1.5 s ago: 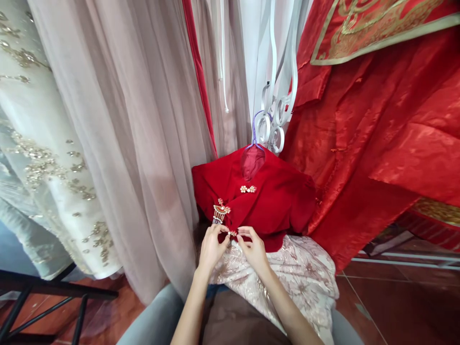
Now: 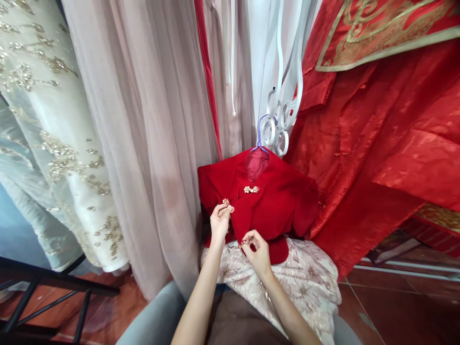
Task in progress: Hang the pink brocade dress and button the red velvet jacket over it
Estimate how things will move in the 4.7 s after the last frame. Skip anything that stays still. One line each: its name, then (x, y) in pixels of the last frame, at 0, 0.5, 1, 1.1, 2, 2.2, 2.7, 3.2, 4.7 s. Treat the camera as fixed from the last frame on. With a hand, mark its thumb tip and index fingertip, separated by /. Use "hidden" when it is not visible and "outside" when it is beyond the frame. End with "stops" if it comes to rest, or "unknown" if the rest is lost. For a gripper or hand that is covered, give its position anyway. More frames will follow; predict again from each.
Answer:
red velvet jacket: (257, 198) (258, 199) (261, 200) (261, 201) (258, 175) (256, 175) (252, 192) (208, 226) (208, 226)
pink brocade dress: (286, 277) (286, 277) (286, 277) (286, 277) (286, 277) (286, 277) (274, 257) (277, 262) (279, 264)
left hand: (232, 206)/(228, 206) (231, 207)/(225, 206) (253, 195)/(253, 192) (255, 195)/(254, 192) (218, 184)/(211, 170) (202, 175)/(199, 163) (209, 191)/(216, 175) (212, 168)/(214, 165) (218, 171)/(214, 174)
right hand: (245, 244)/(244, 242) (245, 245)/(245, 245) (247, 244)/(247, 246) (247, 244)/(247, 246) (250, 200)/(274, 193) (275, 186)/(295, 181) (303, 178)/(297, 180) (305, 175)/(303, 174) (326, 190)/(325, 191)

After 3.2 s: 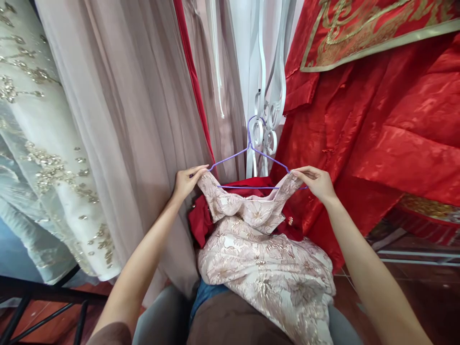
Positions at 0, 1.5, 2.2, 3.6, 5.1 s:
red velvet jacket: (246, 189) (246, 189) (246, 189) (246, 189) (248, 178)
left hand: (205, 171)/(207, 168) (210, 174)/(207, 177) (210, 173)/(207, 176) (216, 171)/(214, 170) (194, 148)/(193, 151)
right hand: (294, 173)/(293, 172) (315, 187)/(315, 187) (315, 186)/(315, 187) (289, 174)/(286, 173) (316, 140)/(310, 141)

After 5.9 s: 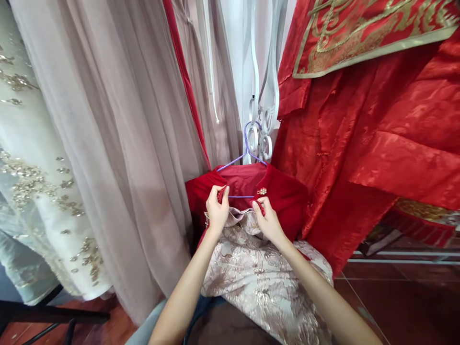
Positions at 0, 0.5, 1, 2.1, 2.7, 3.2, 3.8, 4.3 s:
red velvet jacket: (248, 184) (247, 189) (247, 189) (249, 197) (249, 197) (250, 201) (252, 205) (251, 206)
left hand: (229, 189)/(228, 193) (238, 205)/(238, 192) (241, 201)/(235, 199) (244, 201)/(245, 201) (247, 202)/(249, 202) (247, 200)/(250, 203) (239, 210)/(254, 222) (237, 233)/(236, 240)
right hand: (252, 203)/(255, 207) (253, 206)/(255, 196) (251, 200)/(253, 199) (250, 198)/(247, 194) (251, 196)/(249, 192) (251, 194)/(249, 190) (263, 227)/(267, 218) (238, 242)/(240, 232)

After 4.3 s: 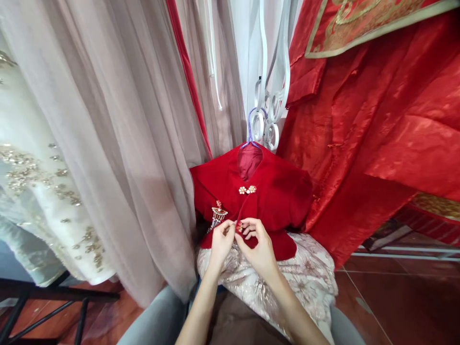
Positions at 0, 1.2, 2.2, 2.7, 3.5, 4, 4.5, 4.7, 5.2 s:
left hand: (238, 225)/(237, 232) (221, 212)/(215, 209) (222, 212)/(220, 208) (217, 218)/(215, 217) (225, 226)/(222, 220) (229, 230)/(227, 225) (227, 227)/(229, 227) (228, 230)/(230, 228) (232, 234)/(232, 229)
right hand: (239, 234)/(241, 224) (244, 229)/(245, 227) (227, 208)/(222, 205) (238, 219)/(237, 216) (238, 240)/(236, 236) (239, 245)/(229, 237) (235, 230)/(229, 220) stops

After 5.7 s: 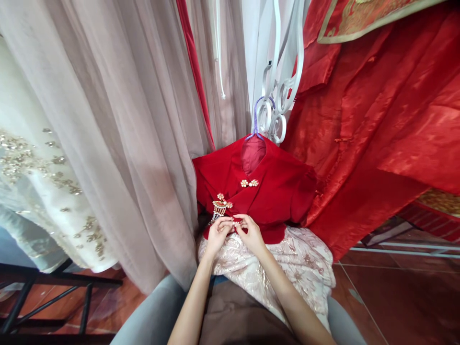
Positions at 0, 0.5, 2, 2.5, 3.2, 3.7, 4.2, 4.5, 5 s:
red velvet jacket: (255, 193) (255, 194) (255, 192) (255, 192) (258, 192) (256, 192) (254, 164) (251, 168) (200, 219)
pink brocade dress: (286, 269) (286, 269) (286, 269) (286, 269) (286, 269) (286, 269) (286, 269) (286, 269) (265, 249)
left hand: (234, 226)/(233, 222) (184, 215)/(195, 213) (222, 205)/(225, 204) (228, 197)/(217, 195) (254, 184)/(255, 184) (245, 173)/(246, 167) (206, 179)/(198, 159) (189, 161)/(193, 160) (207, 164)/(208, 157)
right hand: (237, 224)/(234, 218) (284, 213)/(285, 209) (245, 234)/(244, 232) (249, 241)/(249, 238) (256, 240)/(258, 237) (262, 198)/(259, 191) (265, 178)/(290, 168) (282, 165)/(289, 166) (299, 169)/(295, 166)

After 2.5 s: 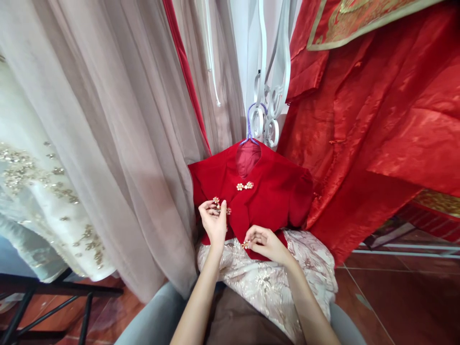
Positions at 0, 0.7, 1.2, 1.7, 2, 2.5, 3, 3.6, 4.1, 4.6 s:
red velvet jacket: (251, 196) (253, 196) (250, 197) (248, 168) (246, 173) (196, 225) stops
pink brocade dress: (267, 280) (267, 280) (267, 280) (267, 280) (267, 280) (262, 254) (263, 254) (266, 269) (265, 261) (263, 259)
left hand: (224, 201)/(214, 200) (249, 189)/(250, 189) (240, 177)/(241, 172) (202, 185)/(194, 165) (185, 167)/(190, 166) (202, 170)/(204, 163) (183, 171)/(183, 169) (217, 215)/(220, 215) (208, 169)/(208, 172) (201, 169)/(201, 172)
right hand: (246, 246)/(246, 242) (253, 245)/(255, 242) (256, 203)/(254, 195) (260, 182)/(285, 171) (277, 168)/(284, 169) (293, 172)/(290, 169) (313, 176)/(313, 176) (295, 209)/(293, 210) (324, 189)/(323, 188) (320, 178)/(321, 178)

